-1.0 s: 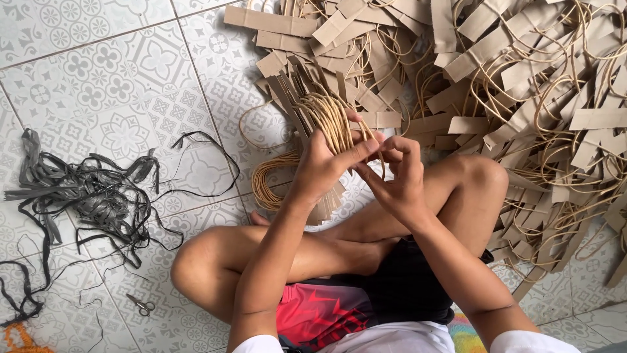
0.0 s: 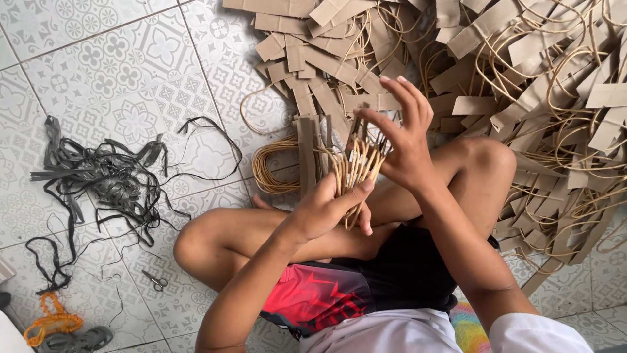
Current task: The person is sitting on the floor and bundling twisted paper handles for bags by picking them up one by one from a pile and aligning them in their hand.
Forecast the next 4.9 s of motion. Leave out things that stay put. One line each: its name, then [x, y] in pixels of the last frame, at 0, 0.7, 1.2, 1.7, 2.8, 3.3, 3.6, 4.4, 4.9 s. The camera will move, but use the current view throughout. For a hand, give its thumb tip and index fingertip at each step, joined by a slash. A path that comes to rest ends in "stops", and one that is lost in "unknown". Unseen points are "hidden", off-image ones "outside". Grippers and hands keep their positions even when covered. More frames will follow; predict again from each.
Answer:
bundle of twisted paper bag handles: [359, 162] [360, 177] [363, 186] [362, 188] [356, 193] [345, 143] [343, 142] [322, 134] [320, 133]
left hand: [370, 184]/[374, 189] [370, 180]/[355, 191] [353, 190]/[340, 205] [347, 184]/[336, 200] [350, 177]/[352, 197] [360, 162]/[365, 178] [355, 156]/[362, 169] [332, 139]/[338, 149] [324, 135]/[334, 144]
right hand: [346, 142]/[352, 109] [355, 173]/[352, 149] [367, 166]/[370, 154] [367, 175]/[370, 161] [358, 171]/[373, 184] [354, 158]/[379, 111] [351, 157]/[370, 108] [352, 164]/[354, 124] [346, 167]/[339, 151]

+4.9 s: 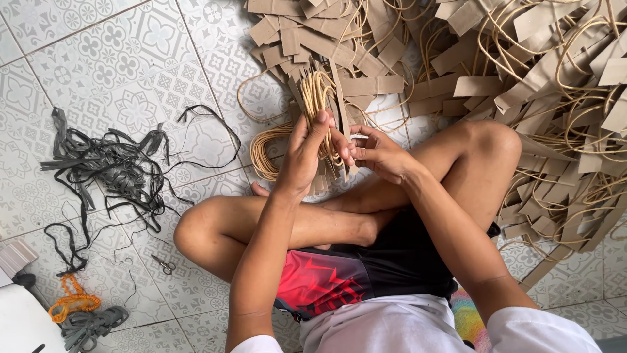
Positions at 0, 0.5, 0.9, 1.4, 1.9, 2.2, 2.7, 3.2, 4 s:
bundle of twisted paper bag handles: [322, 113] [324, 113] [319, 117] [346, 135] [367, 159] [376, 154] [376, 145] [345, 131] [328, 121]
left hand: [322, 113]/[333, 122] [312, 115]/[324, 123] [295, 108]/[307, 114] [350, 143]/[359, 154] [366, 156]/[392, 176] [386, 175]/[398, 206] [380, 166]/[389, 203] [335, 132]/[352, 169] [311, 124]/[330, 159]
right hand: [351, 148]/[345, 132] [352, 164]/[347, 148] [351, 178]/[347, 157] [348, 149]/[372, 91] [342, 144]/[363, 98] [348, 131]/[361, 90] [350, 121]/[370, 80] [343, 126]/[340, 136] [334, 131]/[344, 147]

